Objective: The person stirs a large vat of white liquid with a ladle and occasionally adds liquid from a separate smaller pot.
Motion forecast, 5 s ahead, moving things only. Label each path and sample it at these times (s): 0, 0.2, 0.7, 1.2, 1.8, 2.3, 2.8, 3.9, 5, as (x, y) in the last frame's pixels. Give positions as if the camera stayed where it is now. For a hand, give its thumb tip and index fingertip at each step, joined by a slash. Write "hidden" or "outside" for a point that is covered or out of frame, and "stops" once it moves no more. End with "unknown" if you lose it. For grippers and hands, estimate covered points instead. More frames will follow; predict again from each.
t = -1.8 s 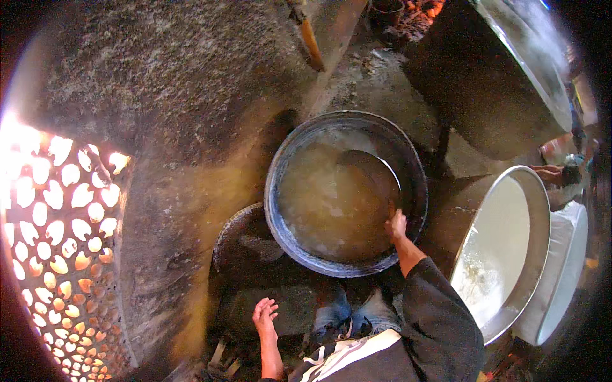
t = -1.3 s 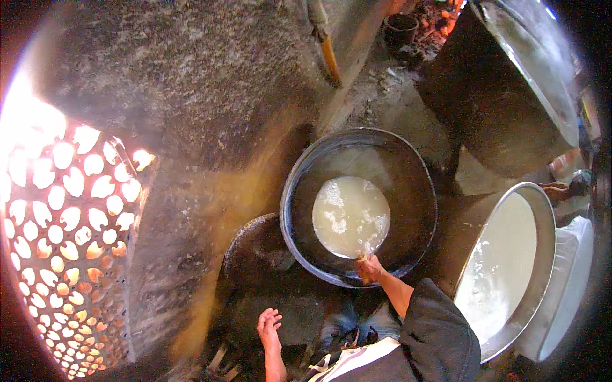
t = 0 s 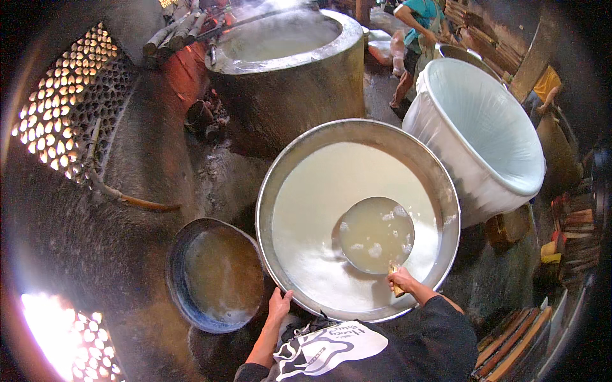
metal ladle with wooden handle: (378, 238) (375, 243) (322, 244) (218, 243) (251, 278) (220, 279) (295, 248) (386, 241) (300, 208)
left hand: (292, 292)/(285, 289) (291, 293)/(285, 289) (265, 297)/(263, 294) (214, 339)/(214, 335) (219, 370)/(221, 368) (211, 349)/(211, 344) (254, 304)/(252, 297) (280, 290)/(275, 287) (299, 280)/(288, 278)
right hand: (387, 279)/(390, 278) (375, 284)/(378, 283) (317, 286)/(316, 287) (253, 266)/(255, 264) (273, 295)/(276, 296) (255, 304)/(256, 301) (342, 282)/(345, 280) (398, 279)/(400, 278) (332, 216)/(329, 199)

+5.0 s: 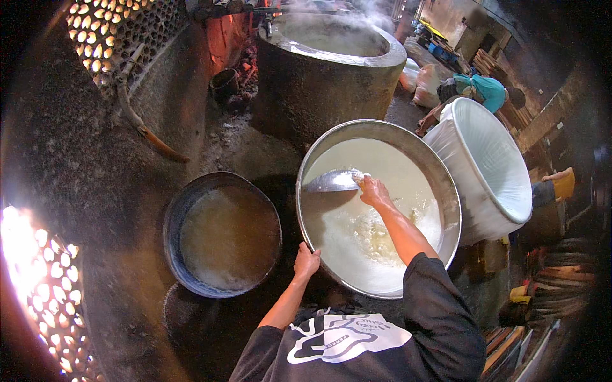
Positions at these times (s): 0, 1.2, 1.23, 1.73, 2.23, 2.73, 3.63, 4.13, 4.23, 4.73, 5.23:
metal ladle with wooden handle: (337, 181) (421, 246) (423, 243) (401, 209) (362, 239) (353, 225) (385, 246) (424, 243) (425, 220) (389, 220) (354, 247)
left hand: (319, 251)/(306, 247) (302, 248)/(290, 241) (300, 248)/(288, 241) (301, 244)/(286, 237) (305, 243)/(296, 240) (311, 244)/(306, 243) (303, 242)/(297, 242) (298, 241)/(291, 242) (298, 241)/(292, 242) (299, 242)/(294, 244) (305, 244)/(299, 244)
right hand: (365, 195)/(365, 180) (453, 254)/(450, 241) (456, 251)/(452, 238) (425, 225)/(427, 216) (388, 259)/(390, 250) (396, 243)/(397, 231) (405, 250)/(406, 245) (457, 250)/(455, 239) (457, 235)/(457, 224) (415, 237)/(417, 226) (381, 267)/(384, 260)

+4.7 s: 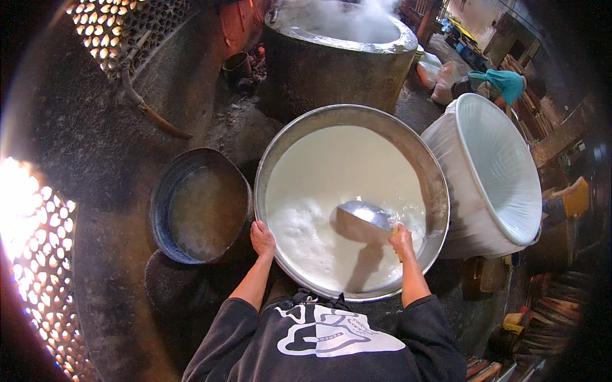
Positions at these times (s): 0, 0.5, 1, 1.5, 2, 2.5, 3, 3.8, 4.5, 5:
metal ladle with wooden handle: (366, 215) (322, 236) (317, 183) (331, 217) (371, 256) (403, 197) (353, 224) (320, 203) (342, 230) (379, 258)
right hand: (392, 238)/(397, 226) (346, 263)/(351, 257) (354, 204)/(358, 192) (357, 227)/(361, 222) (399, 272)/(402, 261) (427, 225)/(432, 213) (376, 246)/(381, 234) (362, 224)/(363, 204) (365, 240)/(368, 234) (412, 274)/(414, 259)

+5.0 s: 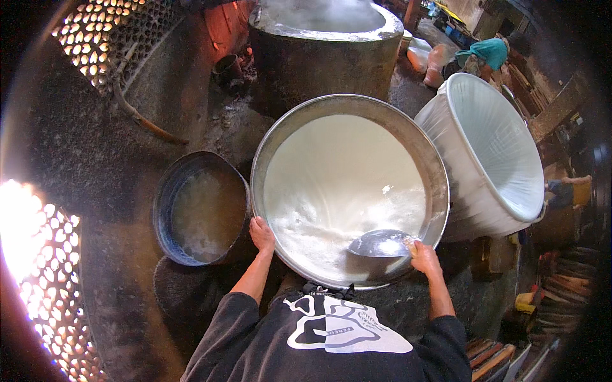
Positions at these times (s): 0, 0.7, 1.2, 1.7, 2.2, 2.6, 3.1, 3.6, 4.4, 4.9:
metal ladle with wooden handle: (382, 244) (371, 201) (331, 230) (316, 196) (326, 200) (359, 232) (396, 227) (371, 198) (320, 230) (315, 184)
right hand: (416, 258)/(417, 243) (397, 222)/(401, 212) (358, 251)/(362, 243) (358, 216)/(361, 200) (355, 203)/(358, 201) (382, 241)/(384, 235) (437, 245)/(437, 229) (395, 219)/(399, 209) (354, 255)/(360, 240) (345, 189)/(347, 182)

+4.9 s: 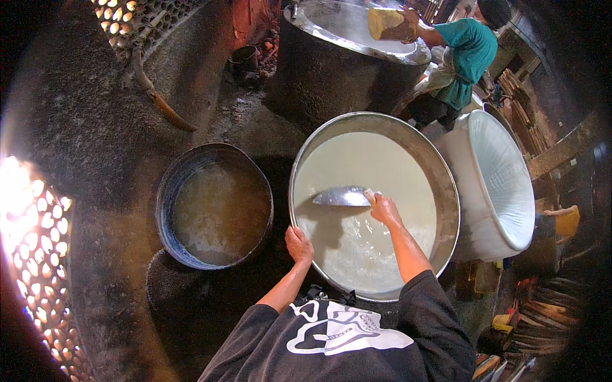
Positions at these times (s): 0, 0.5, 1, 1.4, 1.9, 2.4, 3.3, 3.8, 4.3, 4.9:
metal ladle with wooden handle: (344, 197) (371, 244) (412, 254) (408, 209) (360, 234) (346, 239) (371, 238) (406, 255) (403, 212) (355, 242)
left hand: (297, 227)/(292, 226) (292, 225)/(286, 224) (287, 224)/(279, 224) (287, 224)/(280, 223) (290, 226)/(286, 226) (295, 229)/(292, 228) (291, 226)/(285, 225) (284, 225)/(278, 224) (285, 223)/(283, 225) (290, 226)/(286, 226)
right hand: (374, 205)/(376, 199) (390, 253)/(391, 247) (443, 272)/(444, 261) (428, 232)/(432, 222) (382, 255)/(386, 247) (382, 261)/(386, 248) (391, 251)/(393, 242) (438, 272)/(440, 256) (423, 236)/(426, 226) (378, 265)/(381, 258)

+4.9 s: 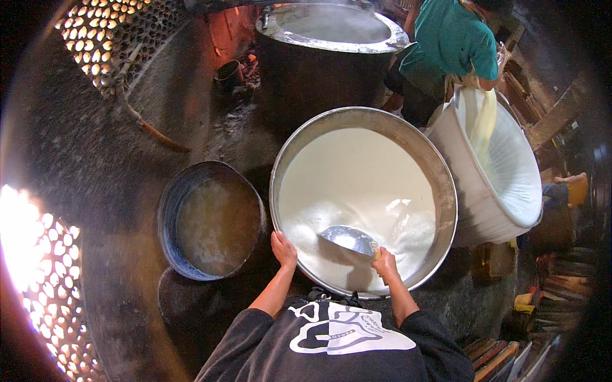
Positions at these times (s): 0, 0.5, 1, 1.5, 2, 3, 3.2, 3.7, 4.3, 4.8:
metal ladle with wooden handle: (350, 241) (334, 207) (342, 215) (381, 251) (416, 208) (340, 247) (336, 240) (336, 204) (381, 249) (418, 213)
right hand: (376, 261)/(379, 254) (377, 224)/(376, 207) (371, 219)/(372, 215) (406, 259)/(405, 249) (448, 233)/(453, 217) (369, 271)/(373, 263) (377, 258)/(380, 246) (364, 205)/(368, 204) (406, 258)/(407, 251) (449, 236)/(452, 222)

